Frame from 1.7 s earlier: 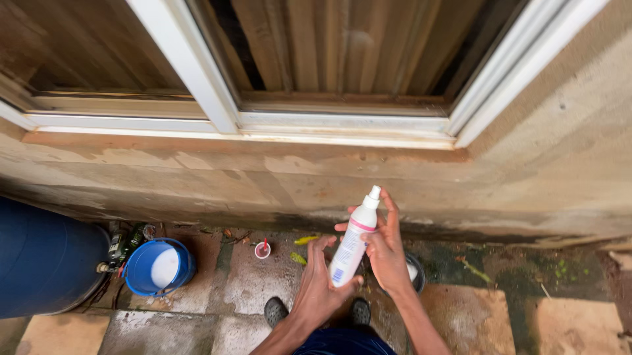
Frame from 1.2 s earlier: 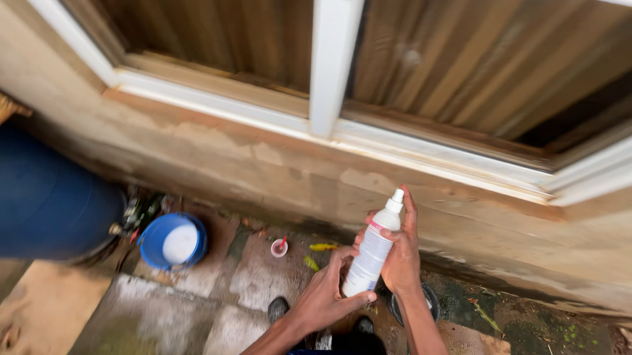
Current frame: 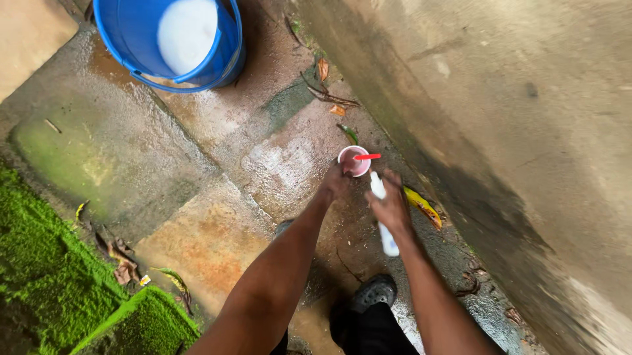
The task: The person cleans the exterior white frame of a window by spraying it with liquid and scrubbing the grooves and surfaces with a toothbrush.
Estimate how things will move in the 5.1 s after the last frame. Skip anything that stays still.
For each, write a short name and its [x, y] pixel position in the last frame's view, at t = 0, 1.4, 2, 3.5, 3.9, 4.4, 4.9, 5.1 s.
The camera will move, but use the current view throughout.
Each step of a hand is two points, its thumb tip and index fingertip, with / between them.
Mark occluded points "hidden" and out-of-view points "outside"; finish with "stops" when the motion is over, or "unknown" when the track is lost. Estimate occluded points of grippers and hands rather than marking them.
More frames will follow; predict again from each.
white spray bottle: [384, 217] outside outside outside outside outside [262, 92] [250, 77]
red plastic cup: [354, 162] outside outside outside outside [141, 209] [165, 58] [192, 25]
red toothbrush: [365, 157] [454, 299] outside outside outside [397, 314] [260, 63] [251, 54]
left hand: [353, 168]/[354, 149] outside/[465, 276] outside outside outside [174, 233]/[142, 176] [187, 86]/[154, 43] [200, 49]/[181, 2]
right hand: [368, 187]/[378, 171] [472, 313]/[467, 306] outside outside outside [429, 344]/[426, 319] [262, 58]/[265, 49] [250, 48]/[254, 42]

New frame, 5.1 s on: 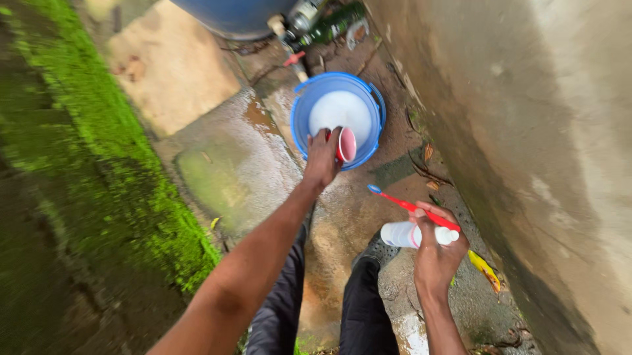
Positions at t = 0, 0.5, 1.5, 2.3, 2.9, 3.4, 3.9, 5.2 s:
white spray bottle: [413, 235] [394, 191] outside hidden hidden hidden hidden hidden
red plastic cup: [344, 145] [329, 133] outside hidden hidden hidden hidden hidden
red toothbrush: [412, 208] [395, 172] outside hidden hidden hidden hidden hidden
left hand: [339, 158]/[339, 125] [339, 133]/[343, 116] outside/[601, 304] unknown
right hand: [421, 213]/[422, 205] [399, 175]/[402, 172] outside unknown

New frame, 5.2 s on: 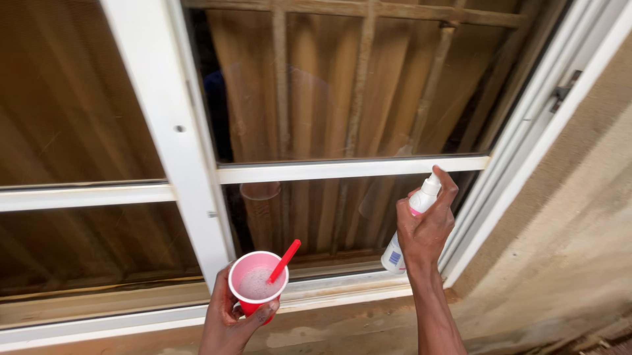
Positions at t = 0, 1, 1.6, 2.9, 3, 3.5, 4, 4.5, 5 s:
white spray bottle: [409, 225] [277, 233] [482, 243] [453, 331] [448, 338] [379, 349] outside [370, 354] outside
red plastic cup: [258, 282] [165, 325] [285, 306] [295, 340] [294, 342] outside outside outside outside
red toothbrush: [282, 262] [192, 295] [311, 285] [315, 318] [313, 319] [279, 334] outside [228, 346] [311, 330]
left hand: [275, 301]/[247, 263] [184, 340]/[157, 301] [302, 327]/[279, 282] outside/[286, 317] outside/[286, 322] outside/[253, 341] outside outside outside/[290, 337]
right hand: [407, 199]/[439, 169] [268, 206]/[285, 169] [483, 215]/[522, 187] [446, 306]/[473, 281] [446, 306]/[466, 285] [377, 315]/[391, 287] [271, 333]/[280, 297] [364, 324]/[380, 291] [449, 330]/[474, 303]

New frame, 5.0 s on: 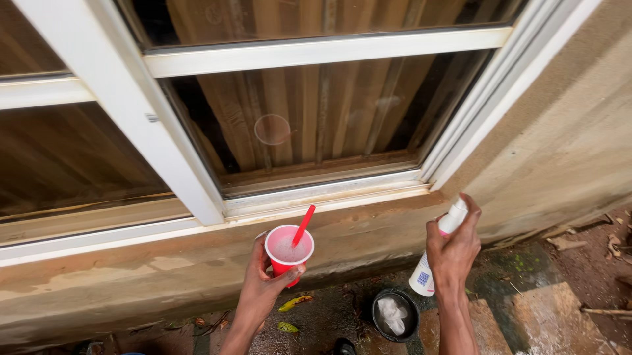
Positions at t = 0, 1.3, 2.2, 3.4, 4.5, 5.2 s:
white spray bottle: [436, 249] [473, 117] [224, 148] [446, 173] [434, 173] [434, 173]
red plastic cup: [289, 251] [309, 207] [183, 254] [332, 233] [298, 247] [251, 253]
red toothbrush: [302, 227] [319, 177] [188, 217] [343, 208] [314, 241] [277, 254]
left hand: [304, 269]/[281, 234] [330, 221]/[294, 190] [210, 261]/[162, 234] [350, 247]/[320, 218] [310, 277]/[286, 228] [263, 282]/[240, 233]
right hand: [437, 220]/[465, 194] [469, 90]/[521, 34] [190, 125]/[173, 52] [434, 170]/[472, 148] [319, 230]/[319, 231] [293, 255]/[285, 240]

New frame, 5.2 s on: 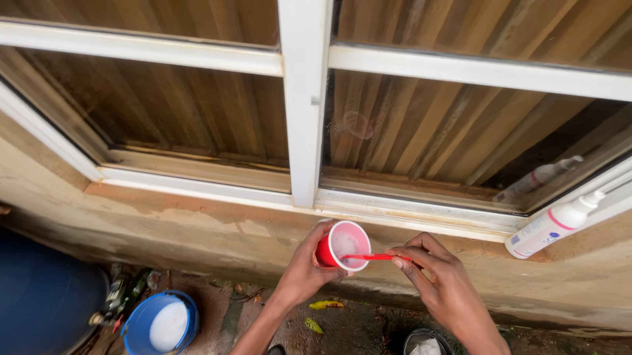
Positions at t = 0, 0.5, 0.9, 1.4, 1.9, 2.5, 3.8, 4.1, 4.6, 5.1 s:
red plastic cup: [345, 247] [358, 237] [356, 206] [297, 195] [307, 184] [296, 183] [399, 188] [425, 196] [453, 201] [458, 205]
red toothbrush: [379, 257] [399, 249] [401, 218] [364, 107] [365, 112] [392, 106] [540, 137] [612, 141] outside outside
left hand: [349, 277]/[340, 225] [365, 267]/[352, 213] [374, 230]/[345, 183] [319, 212]/[286, 171] [327, 203]/[295, 160] [313, 204]/[287, 159] [420, 212]/[390, 164] [446, 219]/[417, 171] [474, 228]/[445, 177] [479, 234]/[447, 179]
right hand: [397, 264]/[389, 247] [427, 261]/[412, 245] [425, 244]/[411, 238] [381, 137]/[370, 139] [374, 135]/[364, 151] [377, 134]/[357, 154] [556, 163]/[524, 183] [617, 166]/[574, 185] outside/[626, 196] outside/[625, 198]

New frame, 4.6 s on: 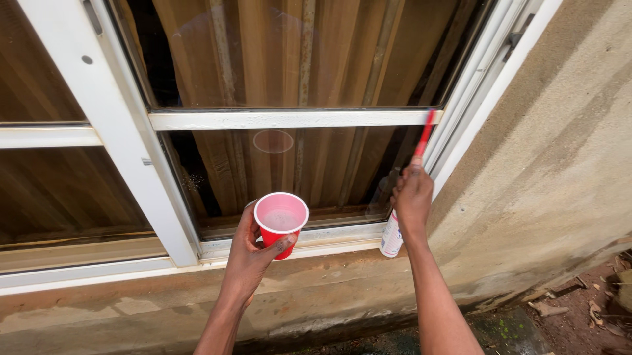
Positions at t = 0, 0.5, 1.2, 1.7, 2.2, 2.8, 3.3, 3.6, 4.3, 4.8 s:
red plastic cup: [280, 221] [287, 223] [255, 231] [187, 255] [140, 264] [142, 252] [159, 243] [162, 241] [162, 243] [196, 235]
red toothbrush: [422, 144] [429, 147] [360, 150] [273, 147] [197, 150] [205, 160] [221, 159] [219, 158] [189, 158] [313, 144]
left hand: [297, 239]/[274, 201] [303, 243]/[279, 202] [272, 248]/[245, 212] [206, 267]/[174, 236] [162, 276]/[128, 248] [164, 265]/[132, 232] [181, 257]/[150, 223] [183, 254]/[150, 221] [183, 255]/[150, 225] [217, 246]/[190, 217]
right hand: [422, 159]/[406, 183] [425, 161]/[410, 184] [353, 165]/[342, 182] [269, 165]/[261, 189] [196, 174]/[200, 200] [208, 181]/[208, 204] [226, 181]/[223, 195] [214, 180]/[212, 194] [199, 178]/[198, 195] [310, 164]/[304, 188]

